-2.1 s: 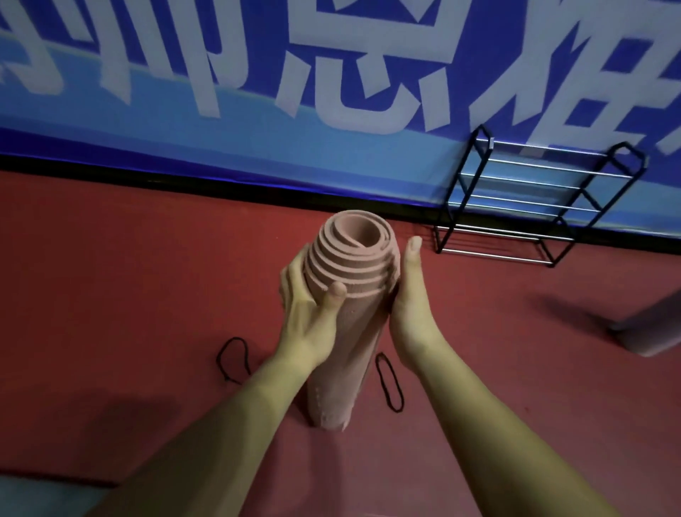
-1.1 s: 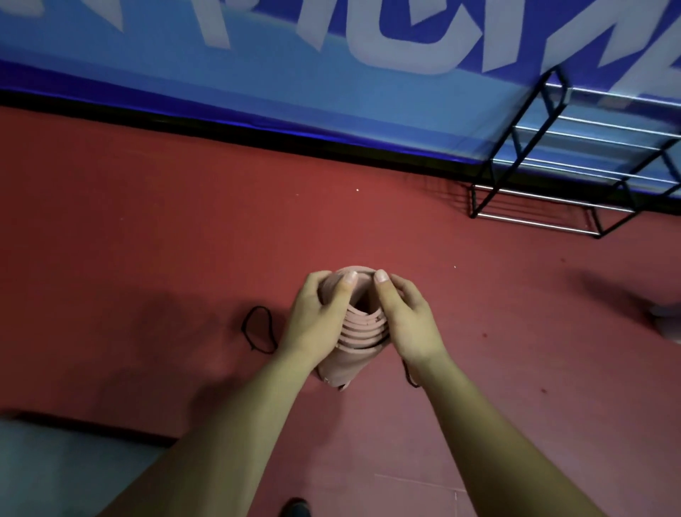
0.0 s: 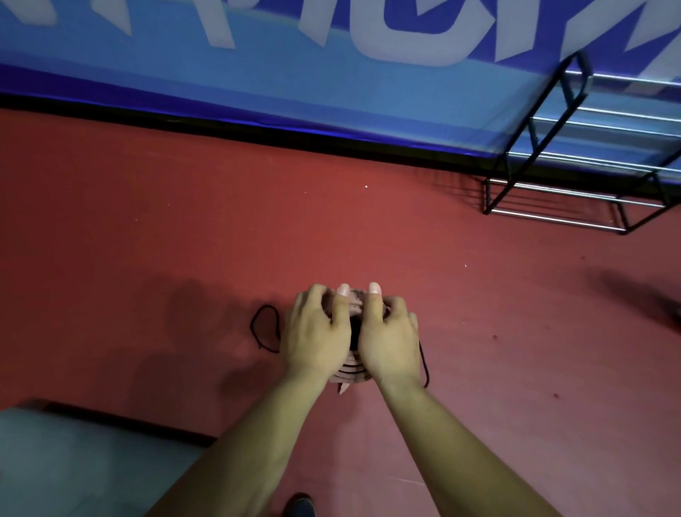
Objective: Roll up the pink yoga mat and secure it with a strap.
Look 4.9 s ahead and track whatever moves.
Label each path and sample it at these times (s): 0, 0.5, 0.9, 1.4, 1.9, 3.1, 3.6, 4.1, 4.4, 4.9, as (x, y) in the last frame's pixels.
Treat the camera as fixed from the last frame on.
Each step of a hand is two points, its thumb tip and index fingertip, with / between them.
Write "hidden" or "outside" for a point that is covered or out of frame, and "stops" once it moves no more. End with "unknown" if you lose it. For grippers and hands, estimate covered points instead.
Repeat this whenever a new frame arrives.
pink rolled yoga mat: (354, 339) (350, 328) (356, 322) (351, 321) (345, 314) (355, 332) (359, 330) (380, 328) (384, 325) (372, 319)
left hand: (341, 288)/(336, 301) (336, 273)/(328, 296) (346, 273)/(338, 290) (343, 265)/(333, 281) (322, 270)/(329, 281) (356, 275)/(341, 293) (369, 282)/(354, 284) (385, 292)/(376, 264) (382, 286)/(377, 257) (366, 289)/(366, 262)
right hand: (380, 285)/(372, 300) (376, 282)/(362, 297) (380, 277)/(369, 294) (379, 272)/(368, 295) (376, 268)/(364, 292) (381, 288)/(372, 290) (392, 285)/(378, 305) (405, 282)/(391, 314) (427, 293)/(414, 327) (405, 293)/(387, 287)

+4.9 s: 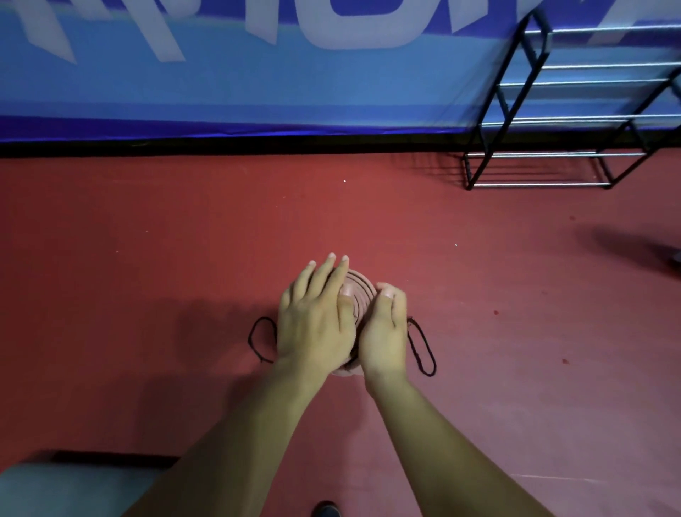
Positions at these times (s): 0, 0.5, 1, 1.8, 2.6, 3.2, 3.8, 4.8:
pink rolled yoga mat: (358, 320) (345, 319) (352, 315) (340, 323) (351, 322) (356, 317) (352, 321) (298, 304)
left hand: (345, 290)/(344, 261) (312, 280)/(313, 254) (325, 270)/(316, 250) (338, 292)/(330, 265) (360, 293)/(348, 267) (358, 290)/(343, 266) (377, 281)/(367, 258) (475, 281)/(461, 258)
right hand: (388, 288)/(368, 284) (340, 280)/(350, 260) (347, 272)/(361, 257) (360, 281)/(354, 264) (385, 275)/(373, 269) (406, 283)/(388, 286) (405, 287)/(393, 273) (486, 279)/(481, 266)

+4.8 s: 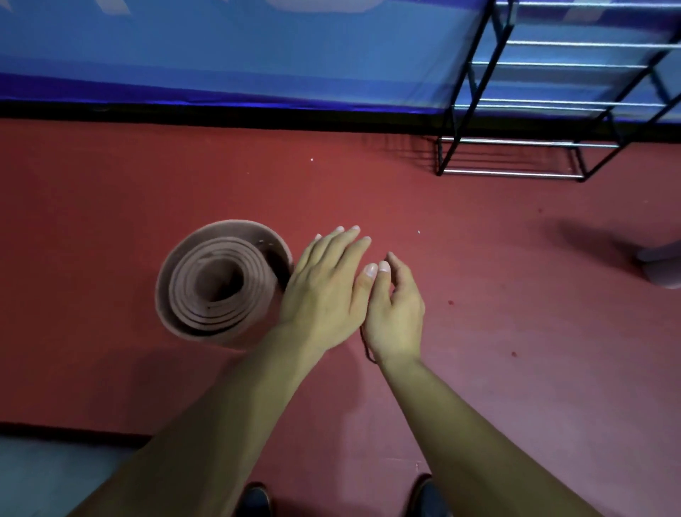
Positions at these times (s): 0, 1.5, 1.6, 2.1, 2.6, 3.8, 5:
pink rolled yoga mat: (223, 284) (223, 284) (223, 284) (223, 284) (281, 289) (292, 285) (286, 298)
black elastic loop strap: (369, 351) (392, 328) (400, 316) (288, 232) (217, 283) (259, 270) (242, 289)
left hand: (364, 263)/(361, 239) (376, 326)/(374, 315) (379, 317)/(381, 309) (260, 207)/(254, 221) (173, 263)/(169, 272) (244, 228)/(223, 213) (242, 242)/(232, 238)
right hand: (386, 263)/(391, 250) (405, 340)/(408, 327) (411, 322)/(410, 321) (311, 198)/(306, 228) (243, 253)/(250, 261) (300, 233)/(303, 253) (271, 259)/(257, 275)

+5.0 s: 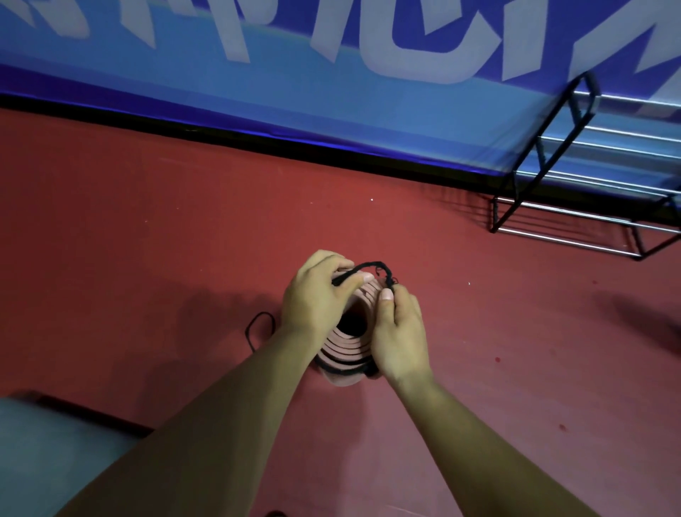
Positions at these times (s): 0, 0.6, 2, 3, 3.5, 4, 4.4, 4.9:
pink rolled yoga mat: (351, 327) (351, 325) (352, 316) (356, 319) stops
black elastic loop strap: (360, 314) (357, 315) (360, 304) (366, 303) (355, 305) (361, 300) stops
left hand: (365, 273)/(353, 268) (342, 301)/(331, 260) (340, 275)/(340, 255) (351, 266)/(352, 262) (331, 250)/(325, 264) (334, 243)/(331, 257) (332, 249)/(339, 252) (330, 253)/(337, 257)
right hand: (389, 292)/(377, 304) (395, 285)/(381, 281) (396, 283)/(380, 292) (403, 273)/(399, 290) (395, 259)/(389, 280) (388, 256)/(391, 283) (398, 252)/(397, 262) (391, 284)/(395, 264)

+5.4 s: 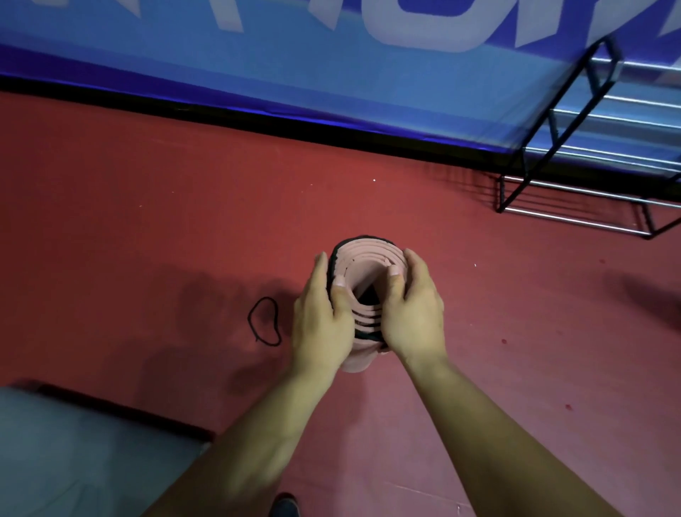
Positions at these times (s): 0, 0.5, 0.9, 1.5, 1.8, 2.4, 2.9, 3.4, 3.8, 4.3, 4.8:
pink rolled yoga mat: (366, 298) (363, 296) (366, 293) (371, 299) (366, 300) (370, 293) (367, 285) (364, 281) (358, 280) (355, 278) (359, 274)
black elastic loop strap: (365, 287) (364, 281) (372, 279) (378, 286) (372, 286) (373, 274) (366, 258) (365, 255) (360, 261) (357, 262) (364, 259)
left hand: (333, 283)/(317, 251) (318, 275)/(325, 256) (351, 279)/(332, 255) (345, 277)/(344, 250) (345, 283)/(338, 249) (329, 278)/(332, 273) (318, 267)/(329, 273) (314, 268)/(327, 265) (311, 273)/(313, 277) (332, 255)/(306, 229) (337, 246)/(306, 224)
right hand: (399, 267)/(408, 248) (377, 276)/(405, 250) (358, 305)/(415, 255) (348, 337)/(406, 264) (348, 331)/(399, 261) (347, 326)/(405, 249) (344, 308)/(399, 234) (342, 307)/(396, 231) (340, 310)/(396, 232) (342, 310)/(403, 245) (336, 315)/(390, 250)

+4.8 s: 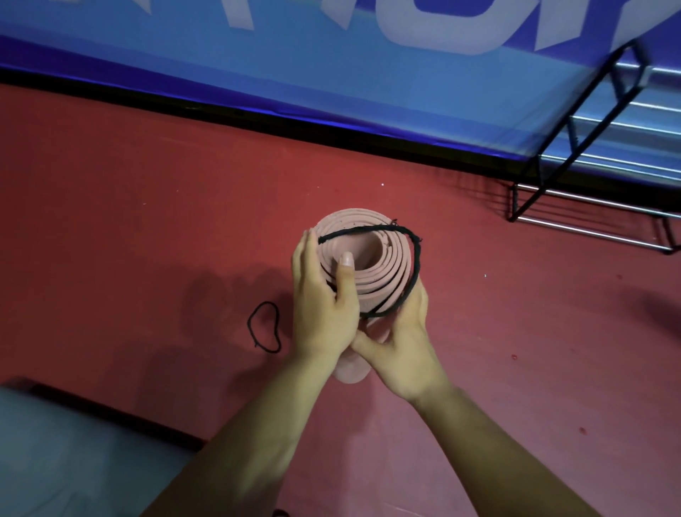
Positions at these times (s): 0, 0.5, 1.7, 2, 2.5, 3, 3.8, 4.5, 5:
pink rolled yoga mat: (366, 286) (373, 285) (384, 287) (378, 284) (375, 276) (379, 276) (382, 276) (388, 280) (396, 284)
black elastic loop strap: (371, 270) (384, 275) (384, 277) (380, 273) (375, 266) (381, 268) (384, 274) (389, 275) (397, 282)
left hand: (342, 255)/(310, 229) (344, 263)/(323, 233) (343, 262)/(344, 223) (333, 263)/(344, 221) (334, 250)/(334, 210) (359, 230)/(354, 215) (359, 203)/(348, 227) (376, 207)/(369, 227) (385, 202)/(371, 234)
right hand: (339, 331)/(399, 261) (407, 266)/(443, 241) (440, 238)/(423, 269) (410, 249)/(410, 279) (414, 238)/(414, 224) (408, 228)/(408, 223) (402, 220)/(398, 230) (398, 214)/(414, 229) (424, 221)/(435, 243)

